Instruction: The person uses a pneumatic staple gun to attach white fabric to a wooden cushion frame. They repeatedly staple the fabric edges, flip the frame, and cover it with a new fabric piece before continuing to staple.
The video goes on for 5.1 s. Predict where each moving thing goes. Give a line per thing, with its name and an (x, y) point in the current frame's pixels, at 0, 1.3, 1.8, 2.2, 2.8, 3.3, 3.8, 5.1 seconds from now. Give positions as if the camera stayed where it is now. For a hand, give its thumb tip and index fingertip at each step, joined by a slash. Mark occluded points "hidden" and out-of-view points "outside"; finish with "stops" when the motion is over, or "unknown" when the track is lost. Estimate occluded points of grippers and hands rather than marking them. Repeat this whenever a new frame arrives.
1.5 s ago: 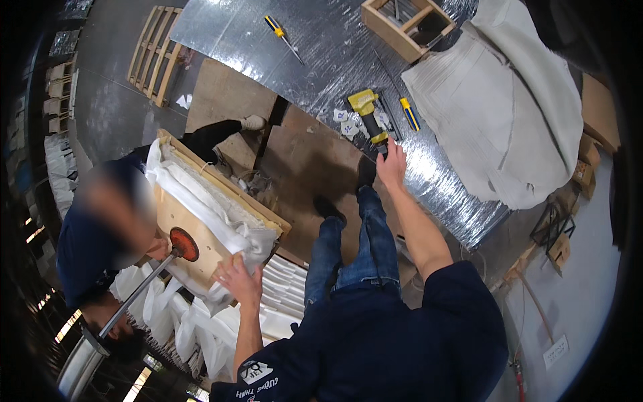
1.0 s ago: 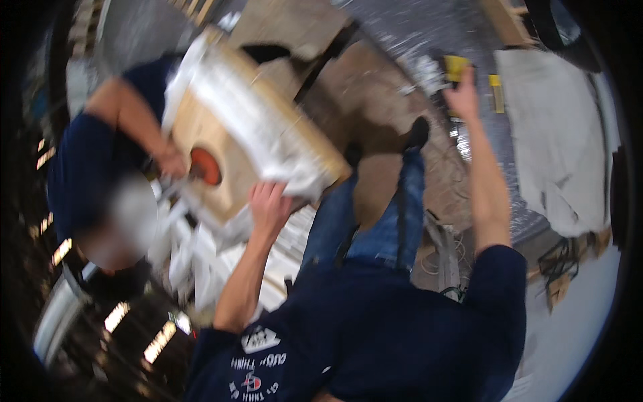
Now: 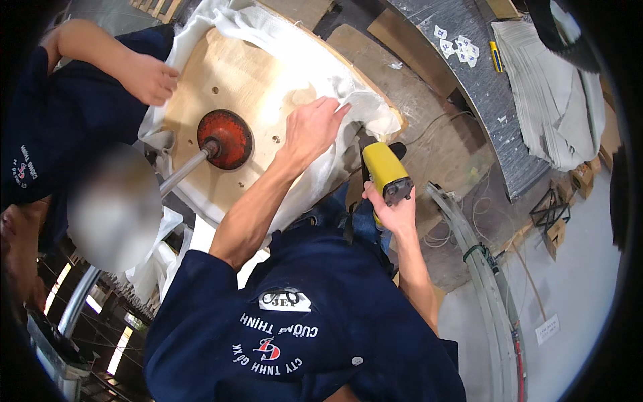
yellow and black pneumatic staple gun: (384, 171) (369, 151) (344, 134) (371, 151) (365, 131) (364, 121) (349, 114) (475, 78)
left hand: (347, 111)/(332, 118) (357, 93)/(337, 95) (347, 81)/(333, 82) (336, 110)/(325, 96) (325, 94)/(326, 89) (326, 89)/(327, 83) (323, 88)/(319, 83) (332, 145)/(322, 127)
right hand: (365, 188)/(376, 159) (347, 178)/(365, 142) (334, 151)/(349, 113) (354, 167)/(360, 146) (344, 143)/(347, 131) (341, 131)/(345, 124) (329, 127)/(333, 121) (470, 101)/(450, 66)

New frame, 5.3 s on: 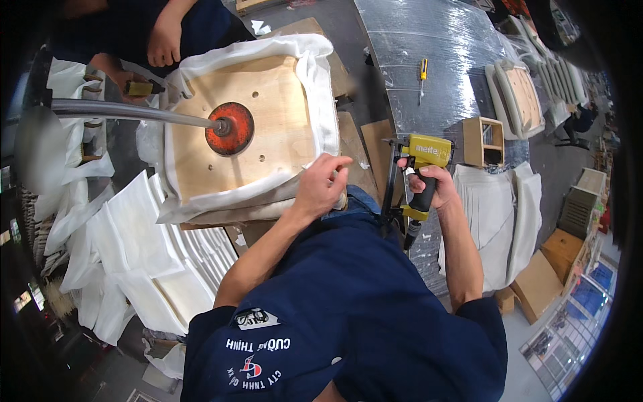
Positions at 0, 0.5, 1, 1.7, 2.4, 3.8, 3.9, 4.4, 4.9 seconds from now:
yellow and black pneumatic staple gun: (425, 159) (443, 137) (454, 165) (379, 167) (384, 176) (339, 187) (337, 189) (333, 194) (345, 183)
left hand: (344, 171)/(347, 161) (391, 158)/(400, 182) (381, 161)/(393, 183) (323, 198)/(311, 192) (327, 194)/(321, 190) (314, 186)/(303, 186) (313, 187)/(303, 186) (311, 189)/(303, 189) (308, 180)/(298, 180)
right hand: (424, 170)/(405, 155) (445, 155)/(416, 137) (447, 175)/(428, 148) (375, 185)/(372, 167) (385, 192)/(376, 170) (345, 195)/(324, 178) (343, 196)/(322, 178) (339, 202)/(316, 183) (350, 192)/(331, 172)

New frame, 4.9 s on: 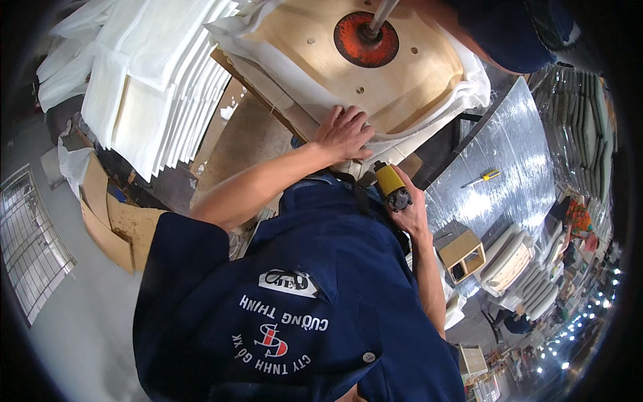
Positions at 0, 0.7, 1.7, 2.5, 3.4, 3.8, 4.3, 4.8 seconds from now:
yellow and black pneumatic staple gun: (391, 185) (378, 169) (392, 162) (354, 205) (301, 157) (284, 150) (216, 92) (227, 89)
left hand: (365, 146)/(358, 138) (362, 146)/(356, 139) (367, 146)/(365, 140) (372, 148)/(375, 145) (234, 50)/(242, 49) (241, 61)/(245, 60) (250, 67)/(257, 59) (256, 74)/(259, 68)
right hand: (386, 194)/(390, 165) (375, 181)/(378, 150) (387, 175)/(390, 147) (338, 213)/(365, 191) (284, 155)/(316, 150) (267, 148)/(297, 149) (207, 98)/(236, 87) (218, 93)/(245, 82)

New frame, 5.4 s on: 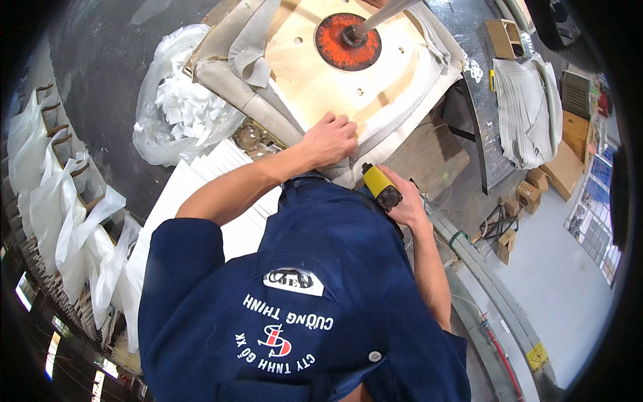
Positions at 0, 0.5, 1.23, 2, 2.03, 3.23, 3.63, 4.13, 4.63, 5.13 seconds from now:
yellow and black pneumatic staple gun: (380, 186) (366, 172) (362, 154) (446, 55) (444, 54) (427, 107) (411, 129) (395, 138) (389, 156) (402, 157)
left hand: (349, 153)/(346, 145) (347, 152)/(338, 147) (339, 148)/(332, 145) (411, 61)/(419, 50) (412, 63)/(421, 51) (375, 128)/(381, 103) (360, 132)/(360, 107) (332, 174)/(340, 158) (346, 166)/(346, 159) (356, 171)/(349, 172)
right hand: (379, 197)/(377, 168) (368, 184)/(363, 153) (364, 164)/(360, 137) (443, 74)/(440, 71) (443, 73)/(439, 68) (420, 121)/(421, 116) (406, 144)/(400, 134) (389, 153)/(386, 134) (386, 168)/(380, 141) (403, 169)/(393, 140)

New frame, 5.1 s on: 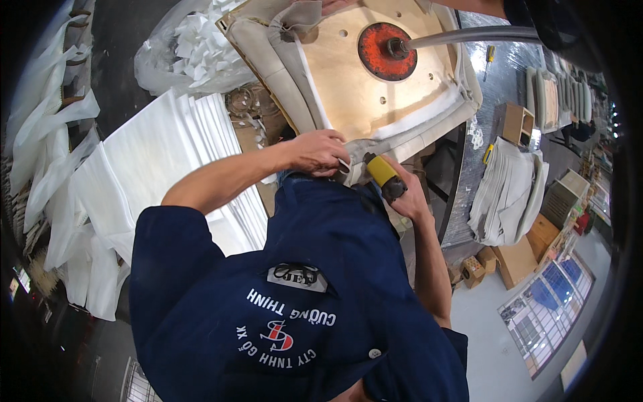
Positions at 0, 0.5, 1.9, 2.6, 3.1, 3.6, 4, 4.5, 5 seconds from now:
yellow and black pneumatic staple gun: (384, 176) (366, 182) (382, 184) (371, 186) (371, 184) (375, 186) (359, 205) (353, 192) (365, 180)
left hand: (334, 169)/(327, 168) (334, 171)/(333, 169) (334, 175)/(338, 171) (328, 175)/(333, 171) (331, 175)/(333, 170) (341, 173)/(345, 170) (355, 162)/(359, 158) (360, 152)/(362, 147) (381, 150)/(381, 144)
right hand: (379, 187)/(382, 157) (377, 196)/(361, 160) (385, 196)/(382, 165) (378, 194)/(369, 163) (378, 194)/(365, 159) (385, 198)/(374, 165) (352, 214)/(373, 187) (341, 197)/(371, 189) (355, 179)/(382, 180)

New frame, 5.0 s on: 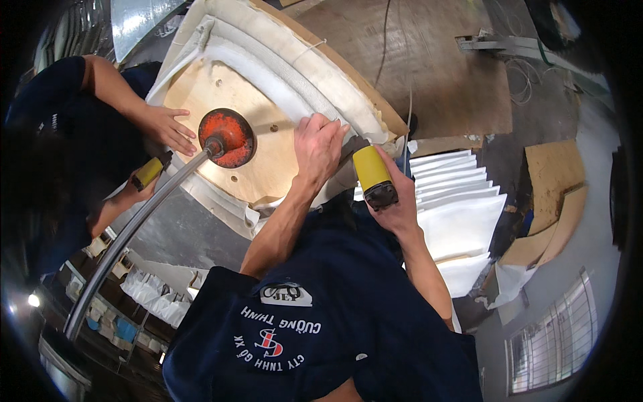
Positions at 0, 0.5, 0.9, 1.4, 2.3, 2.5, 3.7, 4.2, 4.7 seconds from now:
yellow and black pneumatic staple gun: (373, 176) (361, 167) (354, 161) (371, 156) (358, 135) (354, 138) (346, 132) (378, 107) (380, 79)
left hand: (346, 128)/(339, 127) (343, 125)/(338, 122) (343, 126)/(337, 122) (333, 119)/(323, 113) (339, 99)/(334, 93) (340, 95)/(333, 93) (337, 86)/(328, 82) (332, 69)/(323, 65) (325, 57)/(318, 57)
right hand: (370, 187)/(377, 146) (356, 182)/(367, 138) (351, 176)/(362, 130) (362, 174)/(371, 127) (352, 154)/(356, 109) (349, 155)/(354, 110) (346, 155)/(343, 105) (379, 125)/(368, 85) (387, 103)/(376, 73)

